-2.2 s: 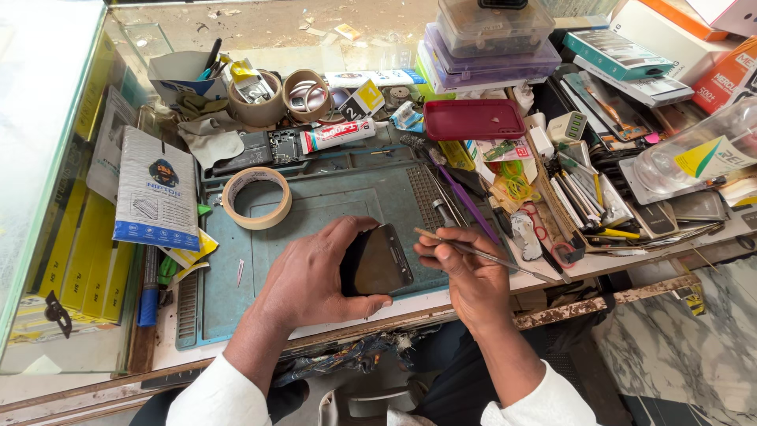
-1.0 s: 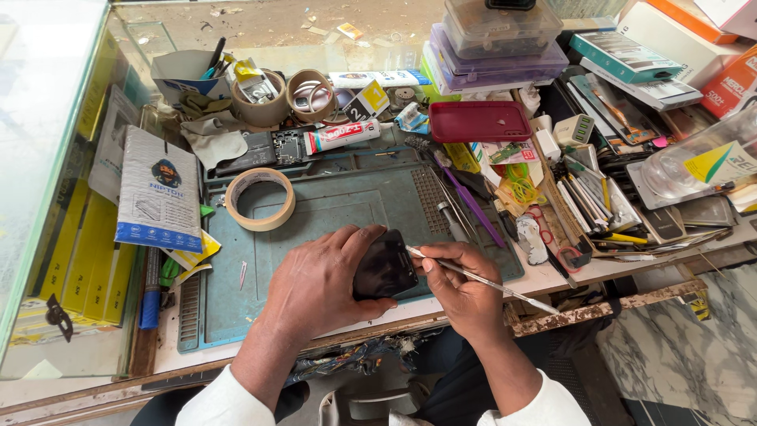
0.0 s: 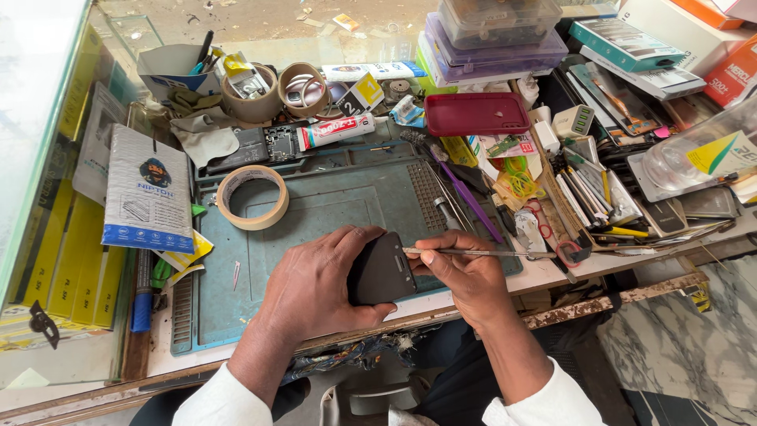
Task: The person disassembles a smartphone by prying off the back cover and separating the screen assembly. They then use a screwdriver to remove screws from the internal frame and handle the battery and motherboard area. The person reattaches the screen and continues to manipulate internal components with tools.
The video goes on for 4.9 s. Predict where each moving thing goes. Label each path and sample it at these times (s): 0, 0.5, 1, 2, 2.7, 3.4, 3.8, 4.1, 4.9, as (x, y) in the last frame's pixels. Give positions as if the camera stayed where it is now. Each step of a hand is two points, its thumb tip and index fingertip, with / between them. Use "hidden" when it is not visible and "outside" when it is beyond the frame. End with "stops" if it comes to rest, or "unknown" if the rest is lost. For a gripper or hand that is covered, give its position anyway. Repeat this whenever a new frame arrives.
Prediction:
black phone screen panel: (373, 272) (369, 270) (366, 265) (361, 261) (346, 235) (342, 225) (343, 222) (342, 221) (327, 218)
phone body with exposed internal frame: (375, 278) (372, 277) (373, 277) (370, 277) (354, 278) (354, 274) (353, 268) (353, 269) (345, 265)
thin metal pry tool: (479, 252) (479, 264) (455, 269) (441, 281) (448, 281) (448, 281) (447, 277) stops
left hand: (386, 313)/(378, 228) (395, 307)/(378, 230) (388, 300)/(371, 226) (383, 299)/(377, 225) (373, 247)/(381, 229) (371, 234)/(376, 224) (370, 225)/(370, 217) (372, 226)/(371, 219) (367, 216)/(358, 214)
right hand: (430, 255)/(423, 246) (426, 263)/(420, 254) (416, 296)/(415, 243) (396, 301)/(399, 241) (401, 295)/(399, 237) (404, 287)/(401, 236) (405, 276)/(409, 243) (403, 274)/(411, 248) (406, 256)/(411, 241)

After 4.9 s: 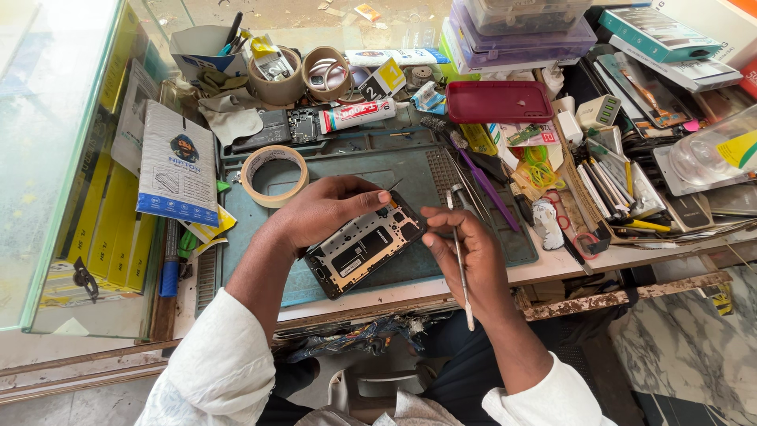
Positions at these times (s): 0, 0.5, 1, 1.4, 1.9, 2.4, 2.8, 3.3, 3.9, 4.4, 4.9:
black phone screen panel: (349, 199) (335, 212) (333, 210) (319, 202) (305, 200) (298, 202) (290, 196) (280, 190) (268, 185) (257, 191) (265, 182)
phone body with exposed internal frame: (364, 245) (360, 244) (359, 249) (359, 250) (358, 251) (345, 248) stops
thin metal pry tool: (460, 259) (448, 264) (446, 266) (444, 267) (442, 269) (431, 273) (421, 281) (420, 279) (420, 279) (418, 278) (415, 274)
left hand: (388, 197)/(378, 197) (365, 178)/(368, 188) (361, 177)/(367, 197) (331, 158)/(351, 184) (305, 154)/(335, 169) (298, 154)/(332, 171) (286, 146)/(318, 160) (263, 141)/(300, 153) (242, 137)/(289, 149) (242, 135)/(290, 155) (245, 131)/(299, 148)
right hand: (424, 239)/(430, 224) (415, 247)/(426, 237) (411, 248)/(425, 241) (412, 251)/(427, 246) (409, 251)/(427, 252) (392, 261)/(419, 251) (384, 266)/(410, 258) (385, 266)/(412, 257) (385, 267)/(411, 256) (383, 266)/(394, 232) (377, 231)/(369, 227)

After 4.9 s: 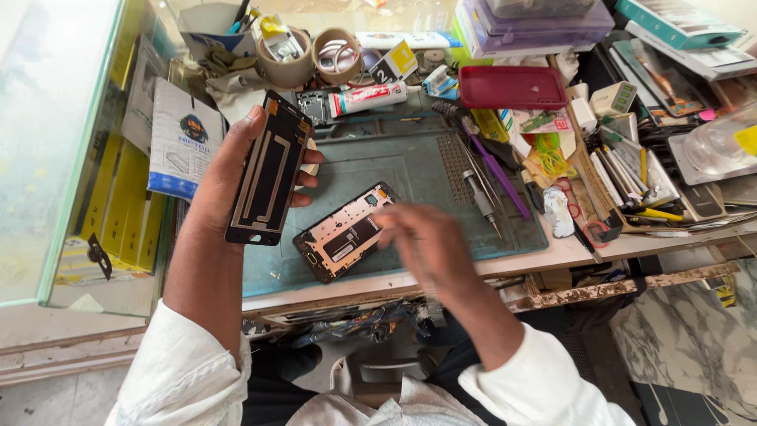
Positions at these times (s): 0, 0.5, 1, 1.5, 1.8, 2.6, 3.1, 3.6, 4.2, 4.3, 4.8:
black phone screen panel: (269, 168) (259, 177) (261, 180) (268, 184) (272, 190) (273, 191) (259, 223) (296, 266) (296, 278) (283, 277) (311, 328)
thin metal pry tool: (420, 263) (319, 247) (318, 238) (354, 255) (390, 237) (389, 211) (427, 318) (439, 342) (484, 347) (508, 323) hidden
left hand: (248, 115)/(303, 134) (232, 120)/(292, 136) (229, 125)/(288, 137) (235, 129)/(298, 143) (243, 132)/(309, 146) (247, 137)/(310, 148) (202, 167)/(289, 156) (227, 226)/(316, 188) (224, 243)/(305, 201) (209, 244)/(290, 198) (256, 282)/(338, 262)
right hand: (381, 220)/(373, 215) (299, 234)/(308, 225) (318, 215)/(321, 208) (331, 218)/(341, 220) (359, 208)/(348, 218) (356, 173)/(359, 181) (377, 278)/(383, 287) (376, 315)/(367, 300) (430, 294)/(436, 301) (466, 278)/(465, 283) (612, 268)/(592, 287)

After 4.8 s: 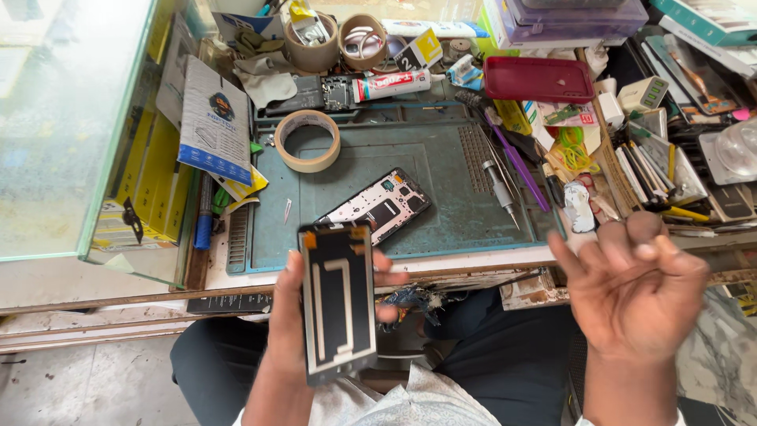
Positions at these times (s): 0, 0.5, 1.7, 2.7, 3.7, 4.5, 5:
black phone screen panel: (338, 302) (347, 351) (375, 365) (374, 364) (393, 369) (396, 372) (383, 361)
thin metal pry tool: hidden hidden (443, 360) (626, 320) (462, 352) (465, 350) (475, 344)
left hand: (288, 253)/(366, 240) (317, 294)/(399, 297) (333, 317)/(405, 309) (333, 311)/(408, 299) (364, 323)/(417, 337) (374, 322)/(422, 337) (385, 328)/(406, 301)
right hand: (649, 259)/(625, 278) (743, 249)/(714, 277) (410, 339)/(417, 346) (605, 266)/(575, 285) (422, 341)/(421, 305) (423, 326)/(427, 312) (432, 325)/(431, 303)

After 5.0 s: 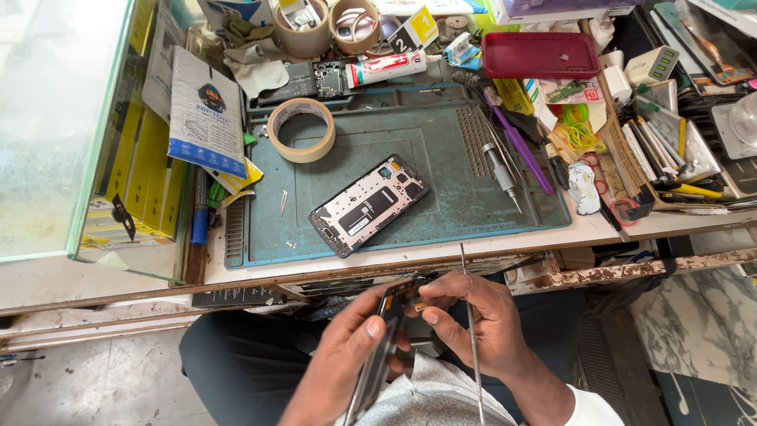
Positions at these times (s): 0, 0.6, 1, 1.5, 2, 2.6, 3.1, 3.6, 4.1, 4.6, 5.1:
black phone screen panel: (378, 353) (327, 215) (350, 200) (377, 189) (396, 117) (393, 138) (368, 159) (382, 146) (405, 110) (370, 160) (366, 163)
thin metal pry tool: (472, 331) (460, 184) (447, 185) stops
left hand: (378, 320)/(401, 291) (360, 233)/(360, 188) (373, 224)/(351, 137) (385, 229)/(373, 108) (374, 198)/(320, 140) (365, 238)/(350, 163) (374, 240)/(364, 172) (375, 209)/(372, 177) (378, 184)/(373, 180) (364, 194)/(378, 180) (365, 193)/(373, 184)
right hand: (427, 315)/(426, 292) (458, 166)/(446, 158) (454, 153)/(420, 129) (386, 232)/(365, 147) (419, 177)/(399, 102) (414, 200)/(382, 137) (410, 210)/(376, 142) (409, 210)/(383, 146) (428, 183)/(405, 137) (407, 215)/(370, 143) (410, 215)/(372, 133)

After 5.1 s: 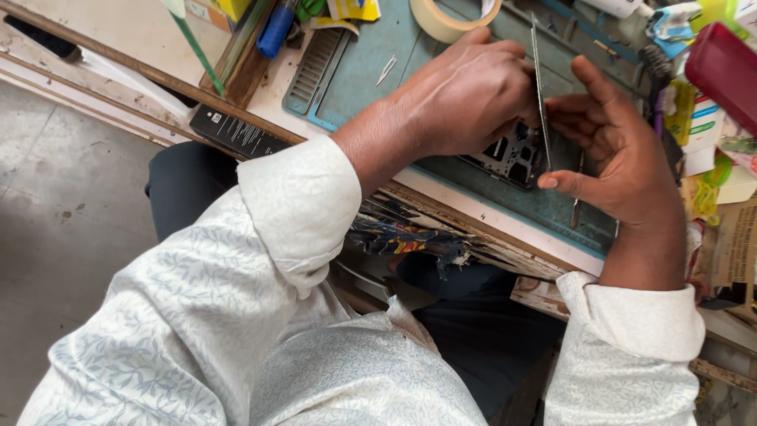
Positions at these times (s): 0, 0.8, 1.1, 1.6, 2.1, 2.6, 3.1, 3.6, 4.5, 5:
black phone screen panel: (542, 97) (507, 105) (535, 122) (538, 138) (564, 142) (572, 155) (623, 101) (551, 90) (547, 80) (550, 94)
phone body with exposed internal frame: (497, 148) (497, 148) (497, 148) (522, 165) (560, 159) (579, 164) (665, 133) (665, 133) (665, 133) (643, 135)
left hand: (506, 129)/(524, 125) (494, 161)/(561, 28) (495, 173)/(551, 65) (472, 173)/(532, 98) (499, 152)/(580, 119) (508, 145)/(616, 122) (634, 144)/(552, 56) (585, 92)/(534, 60) (572, 99)/(559, 57) (545, 130)/(556, 47)
right hand: (546, 188)/(579, 65) (540, 174)/(559, 93) (538, 173)/(565, 94) (541, 186)/(568, 109) (544, 195)/(602, 126) (543, 188)/(631, 150) (565, 171)/(689, 138) (555, 208)/(656, 166) (464, 211)/(479, 187) (510, 171)/(524, 148)

